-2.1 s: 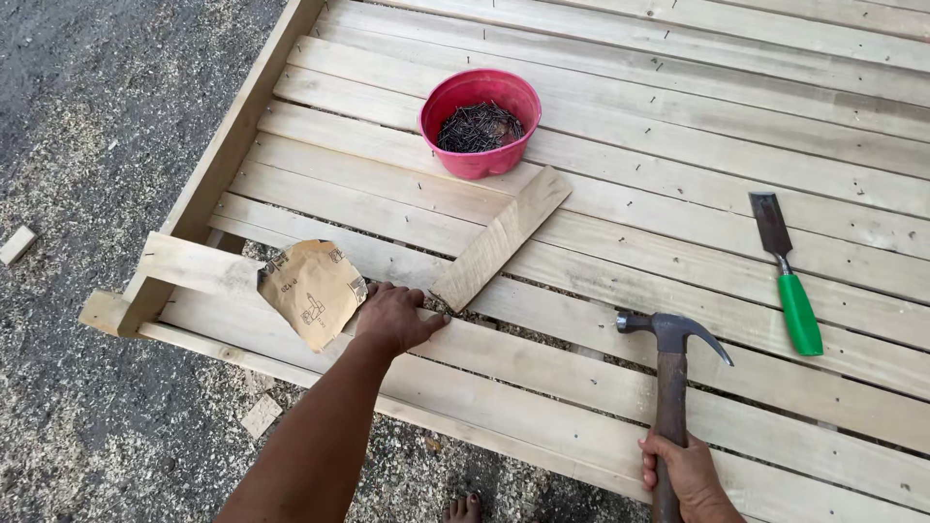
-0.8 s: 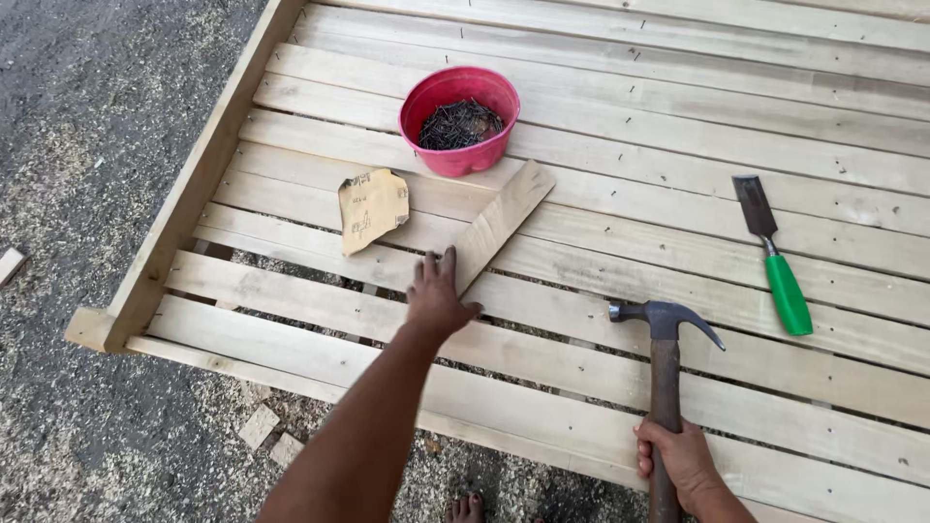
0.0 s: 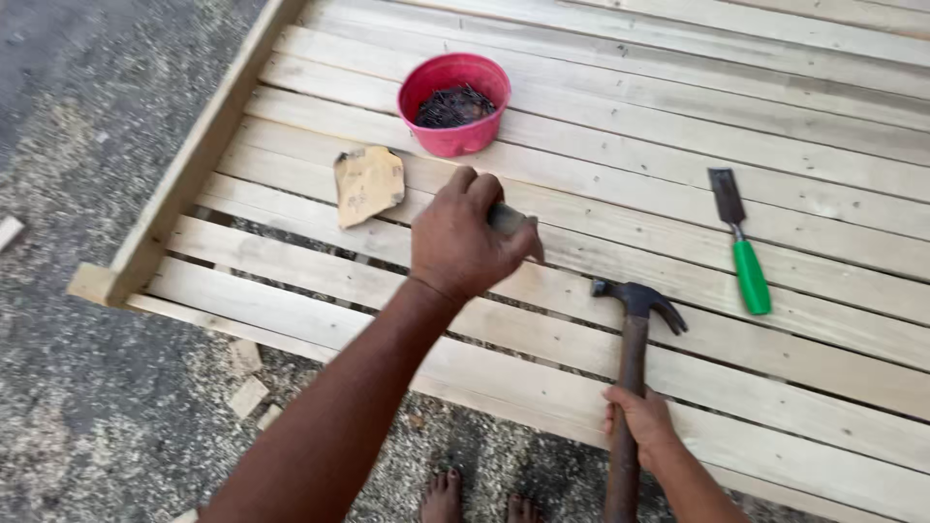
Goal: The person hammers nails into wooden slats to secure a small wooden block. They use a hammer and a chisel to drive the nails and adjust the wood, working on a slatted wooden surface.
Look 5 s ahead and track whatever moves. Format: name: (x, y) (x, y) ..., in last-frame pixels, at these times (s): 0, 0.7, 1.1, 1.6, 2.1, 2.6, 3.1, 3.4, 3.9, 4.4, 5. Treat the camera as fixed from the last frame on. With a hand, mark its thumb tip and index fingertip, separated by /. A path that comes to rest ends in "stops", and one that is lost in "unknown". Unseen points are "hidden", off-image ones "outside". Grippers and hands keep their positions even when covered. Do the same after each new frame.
claw hammer with wooden handle: (631, 381) (622, 384) (624, 386) (623, 387) (623, 387) (630, 381) (651, 317) (614, 321) (618, 322) (605, 334) (620, 396)
short wooden block: (514, 230) (525, 260) (514, 272) (553, 269) (547, 292) (539, 284) (536, 274) (527, 277) (530, 278) (519, 283) (527, 298)
left hand: (527, 229)/(495, 211) (527, 202)/(499, 210) (533, 233)/(502, 236) (555, 281)/(544, 259) (540, 308)/(542, 282) (546, 313)/(544, 275) (546, 304)/(543, 272) (541, 303)/(538, 274) (541, 308)/(537, 278) (539, 311)/(540, 279) (539, 324)/(539, 290)
right hand: (606, 389)/(612, 396) (597, 393)/(602, 398) (597, 397)/(601, 401) (598, 397)/(603, 401) (596, 399)/(602, 402) (607, 386)/(614, 377) (621, 340)/(630, 326) (598, 364)/(629, 365) (601, 360)/(618, 347) (591, 373)/(616, 368) (606, 423)/(626, 429)

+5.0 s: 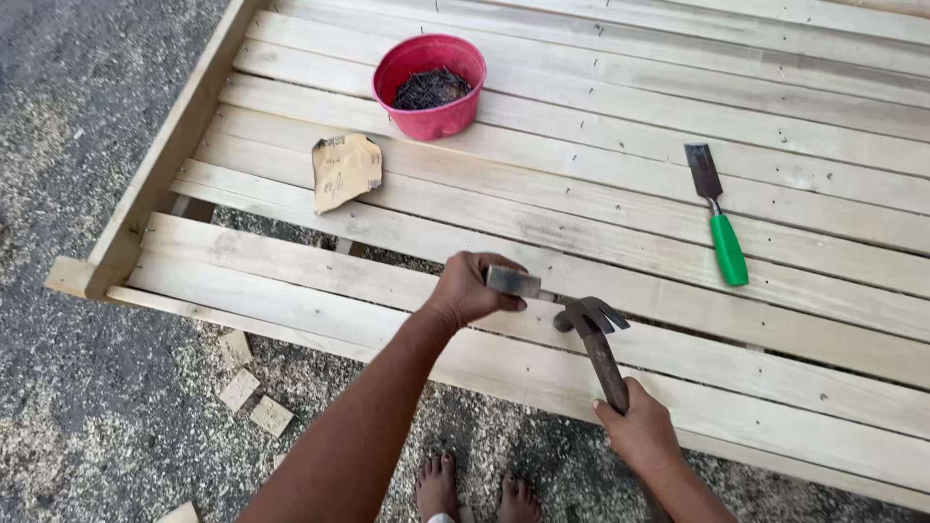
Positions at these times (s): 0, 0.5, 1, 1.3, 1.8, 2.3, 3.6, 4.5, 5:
claw hammer with wooden handle: (607, 375) (598, 385) (597, 375) (591, 363) (603, 374) (608, 360) (611, 360) (586, 307) (631, 332)
short wooden block: (513, 282) (515, 274) (517, 273) (515, 273) (517, 273) (521, 236) (513, 266) (513, 238) (520, 236)
left hand: (526, 307)/(524, 274) (525, 302)/(525, 270) (526, 299)/(525, 268) (526, 299)/(525, 268) (526, 299)/(525, 269) (530, 256)/(531, 215) (520, 285)/(531, 248) (521, 265)/(533, 231) (521, 264)/(536, 230)
right hand: (595, 402)/(614, 407) (585, 413)/(603, 411) (581, 399)/(598, 396) (579, 387)/(597, 389) (586, 388)/(601, 389) (598, 381)/(611, 376) (595, 384)/(611, 386) (559, 290)/(568, 296) (611, 356)/(622, 349)

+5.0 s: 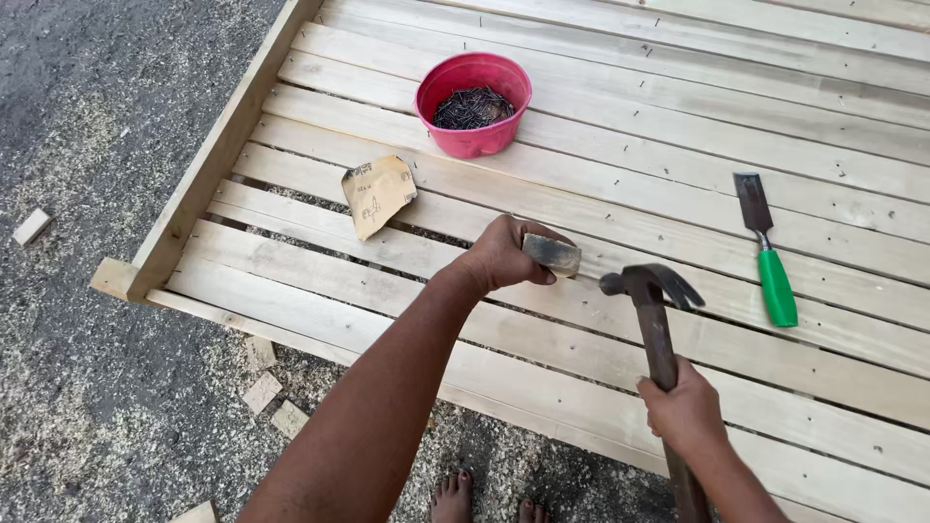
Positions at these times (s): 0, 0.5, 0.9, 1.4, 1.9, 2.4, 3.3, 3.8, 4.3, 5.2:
claw hammer with wooden handle: (661, 360) (649, 376) (643, 323) (624, 338) (657, 381) (647, 377) (654, 369) (649, 379) (616, 386) (659, 388)
left hand: (552, 284)/(569, 250) (545, 274)/(562, 240) (543, 278)/(566, 245) (543, 276)/(560, 242) (547, 278)/(566, 242) (549, 274)/(566, 238) (549, 270)/(563, 234) stops
right hand: (639, 383)/(651, 376) (632, 396)/(647, 392) (614, 316)/(626, 324) (597, 331)/(606, 334) (642, 397)/(654, 396) (641, 401)/(655, 392) (649, 395)/(663, 387) (647, 396)/(660, 388) (609, 390)/(608, 377) (651, 388)/(646, 378)

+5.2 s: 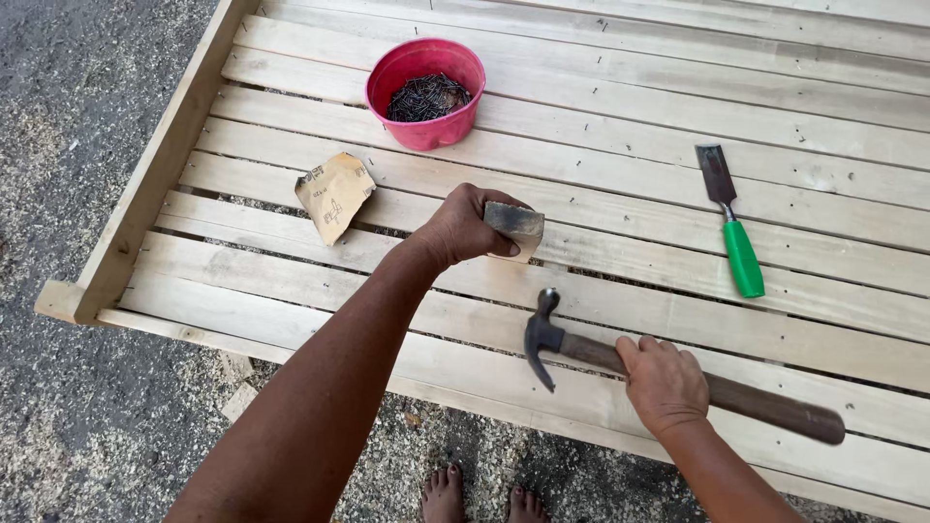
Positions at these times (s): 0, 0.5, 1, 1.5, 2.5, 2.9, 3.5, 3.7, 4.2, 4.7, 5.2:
claw hammer with wooden handle: (639, 366) (631, 372) (633, 347) (629, 355) (630, 343) (628, 323) (627, 329) (650, 322) (605, 344) (601, 345) (617, 362)
short wooden block: (516, 230) (516, 229) (516, 228) (512, 216) (514, 259) (518, 260) (518, 261) (517, 260) (522, 260) (521, 260) (516, 250)
left hand: (516, 256)/(530, 219) (514, 257)/(528, 218) (516, 256)/(529, 219) (507, 242)/(524, 198) (513, 282)/(522, 242) (516, 281)/(530, 236) (514, 283)/(524, 244) (513, 284)/(521, 244) (518, 283)/(531, 245) (517, 283)/(528, 244) (517, 267)/(522, 227)
right hand: (632, 367)/(626, 357) (621, 375)/(623, 364) (617, 369)/(639, 379) (613, 376)/(635, 379) (594, 349)/(609, 350) (585, 342)/(611, 343) (585, 347)/(606, 351) (609, 334)/(628, 338) (580, 355)/(600, 362) (579, 348)/(598, 351) (602, 395)/(620, 377)

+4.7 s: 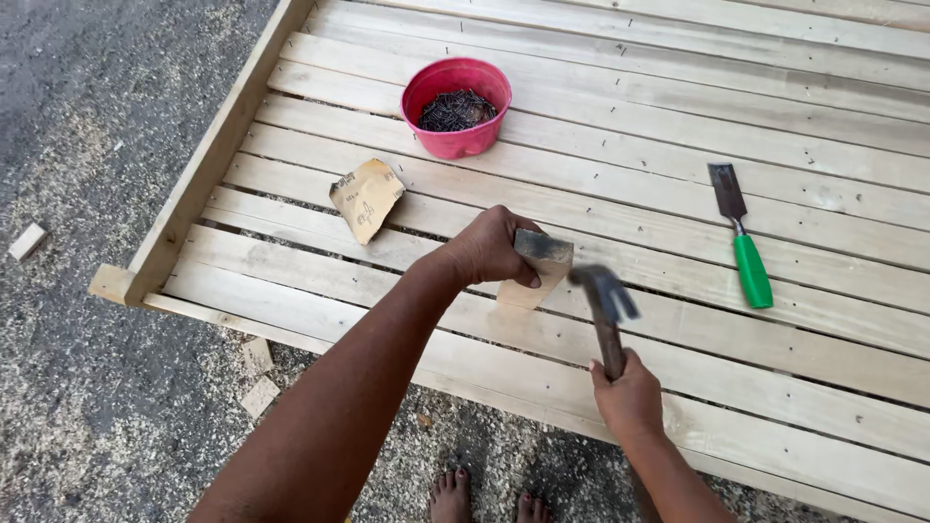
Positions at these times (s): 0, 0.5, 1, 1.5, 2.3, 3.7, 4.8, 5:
claw hammer with wooden handle: (612, 356) (628, 373) (620, 356) (616, 345) (611, 364) (636, 365) (647, 406) (652, 412)
short wooden block: (538, 267) (533, 257) (518, 262) (526, 259) (567, 229) (487, 254) stops
left hand: (533, 289)/(545, 253) (534, 273)/(539, 236) (518, 285)/(529, 248) (522, 277)/(533, 241) (552, 253)/(580, 225) (506, 304)/(504, 264) (502, 312)/(504, 271) (504, 312)/(504, 272)
right hand: (590, 358)/(609, 362) (611, 406)/(630, 388) (604, 385)/(628, 375) (601, 377)/(616, 370) (607, 406)/(620, 392) (632, 401)/(643, 376) (666, 434)/(681, 433) (658, 429)/(675, 431)

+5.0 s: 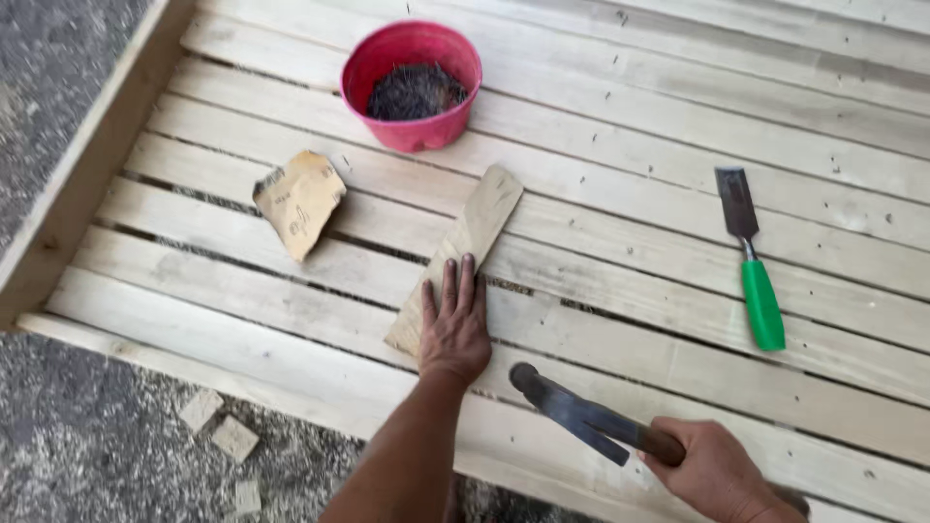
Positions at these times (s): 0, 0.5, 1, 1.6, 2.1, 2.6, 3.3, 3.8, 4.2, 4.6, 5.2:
claw hammer with wooden handle: (632, 433) (674, 358) (653, 350) (648, 352) (651, 349) (650, 349) (656, 345) (654, 346) (648, 346) (647, 344) (555, 336)
short wooden block: (456, 259) (461, 266) (464, 263) (479, 326) (457, 307) (493, 209) (528, 148) (523, 140) (539, 160) (520, 150) (539, 158)
left hand: (476, 317)/(478, 272) (476, 331)/(485, 283) (455, 329)/(457, 267) (486, 388)/(485, 301) (472, 342)/(467, 273) (463, 179)/(486, 189) (553, 169)/(528, 83) (559, 160)/(523, 118) (559, 167)/(545, 132) (545, 144)/(526, 104) (560, 167)/(535, 120)
right hand: (637, 453)/(655, 454) (640, 380)/(656, 392) (634, 381)/(652, 379) (632, 379)/(646, 378) (631, 379)/(645, 381) (631, 378)/(645, 381) (637, 377)/(655, 377) (636, 377)/(652, 378) (629, 375)/(645, 377) (624, 374)/(644, 372) (513, 309)/(525, 322)

